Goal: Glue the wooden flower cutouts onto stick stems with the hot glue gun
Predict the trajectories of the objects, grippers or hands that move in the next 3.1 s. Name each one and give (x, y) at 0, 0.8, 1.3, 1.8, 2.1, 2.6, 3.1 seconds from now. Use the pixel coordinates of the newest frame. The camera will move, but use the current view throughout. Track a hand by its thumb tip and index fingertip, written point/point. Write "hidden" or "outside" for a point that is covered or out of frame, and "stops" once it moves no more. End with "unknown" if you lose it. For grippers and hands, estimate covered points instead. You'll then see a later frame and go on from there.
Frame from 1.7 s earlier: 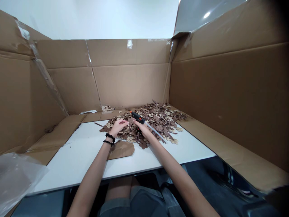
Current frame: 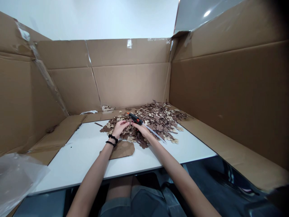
left hand: (131, 123)/(128, 124) (132, 124)/(130, 124) (132, 125)/(129, 127) (130, 122)/(127, 123) (127, 121)/(125, 122) (125, 119)/(124, 120) (132, 123)/(130, 123)

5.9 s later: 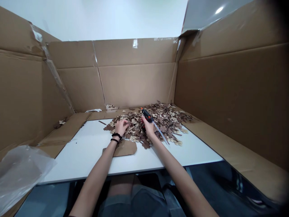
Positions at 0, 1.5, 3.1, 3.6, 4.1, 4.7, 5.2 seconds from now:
black and orange hot glue gun: (147, 116) (138, 120) (142, 118) (148, 116) (146, 116) (143, 117) (141, 118)
wooden flower cutout: (127, 123) (123, 118) (134, 122) (139, 118) (136, 120) (136, 122) (134, 122)
left hand: (128, 125)/(128, 124) (124, 116)/(125, 122) (130, 119)/(133, 121) (129, 126)/(132, 128) (132, 121)/(132, 120) stops
right hand: (142, 116)/(142, 119) (139, 118)/(138, 127) (137, 121)/(138, 122) (143, 117)/(142, 119) (141, 118)/(140, 119) (138, 120)/(138, 121) (136, 122)/(135, 120)

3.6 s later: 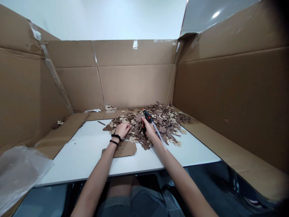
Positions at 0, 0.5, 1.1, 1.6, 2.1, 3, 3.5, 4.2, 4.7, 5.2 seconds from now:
black and orange hot glue gun: (148, 116) (145, 117) (143, 117) (141, 119) stops
wooden flower cutout: (139, 118) (136, 121) (135, 122) (133, 122) (134, 122) (134, 122) (133, 122) (133, 122) (132, 122) (126, 121)
left hand: (129, 126)/(131, 128) (132, 121)/(132, 121) (133, 121)/(132, 122) (132, 121)/(130, 121) (135, 122)/(133, 123) (133, 121)/(133, 123) (135, 122)/(132, 124) (132, 121)/(131, 122) (130, 121)/(129, 121) (128, 119)/(127, 120)
right hand: (143, 118)/(142, 119) (141, 119)/(140, 119) (138, 120)/(138, 122) (136, 123)/(135, 121) stops

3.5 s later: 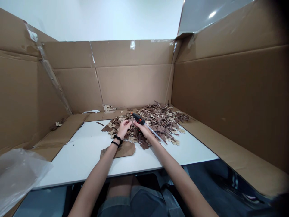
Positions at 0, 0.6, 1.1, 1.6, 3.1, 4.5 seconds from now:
wooden flower cutout: (132, 122) (132, 122) (131, 122) (125, 121) hidden (51, 133)
left hand: (133, 122)/(131, 124) (131, 121)/(130, 122) (129, 121)/(128, 121) (127, 119)/(126, 121) (90, 113)/(95, 116) (128, 123)/(131, 120)

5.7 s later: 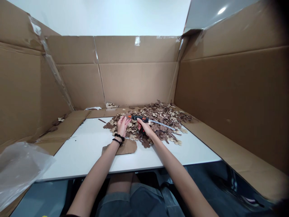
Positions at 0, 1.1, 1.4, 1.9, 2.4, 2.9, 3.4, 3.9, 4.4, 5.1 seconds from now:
black and orange hot glue gun: (139, 118) (141, 117) (141, 117) (145, 115) (147, 114) (144, 115) (143, 116) stops
wooden flower cutout: (126, 118) (133, 121) (134, 122) (136, 118) (139, 115) (135, 117) (135, 118) stops
thin wooden stick stem: hidden hidden hidden hidden (131, 123) (132, 116) (133, 118) (132, 118) (131, 117) (133, 119)
left hand: (127, 117)/(126, 117) (132, 120)/(132, 112) (133, 120)/(130, 117) (129, 123)/(129, 124) (131, 125)/(131, 126) (132, 117)/(131, 117) (133, 118)/(132, 119) (132, 118)/(131, 119) (131, 117)/(130, 116) (136, 119)/(133, 122)

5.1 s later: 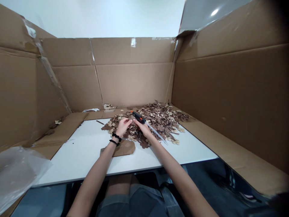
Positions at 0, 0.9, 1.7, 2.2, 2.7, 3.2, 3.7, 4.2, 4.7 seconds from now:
black and orange hot glue gun: (139, 118) (140, 117) (142, 116) (143, 116) (148, 115) (148, 115) (145, 115) (134, 120) (135, 120)
wooden flower cutout: (132, 120) (133, 120) (126, 119) (84, 100) (58, 130) stops
wooden flower cutout: hidden hidden hidden hidden hidden hidden (131, 122) (122, 120) (122, 119)
thin wooden stick stem: (130, 120) (131, 121) (124, 119) (86, 103) (63, 130) stops
left hand: (133, 120)/(131, 123) (133, 120)/(131, 123) (128, 119)/(128, 120) (85, 111)/(91, 112) (125, 124)/(126, 125) (135, 135)/(134, 130) (129, 119)/(130, 119) (121, 118)/(123, 119) (121, 117)/(124, 117)
right hand: (134, 120)/(134, 119) (135, 120)/(134, 118) (138, 118)/(136, 118) (138, 117)/(138, 120) (141, 116)/(142, 117) (143, 116)/(144, 120) (140, 117)/(140, 119) (133, 121)/(133, 127) (135, 119)/(135, 127)

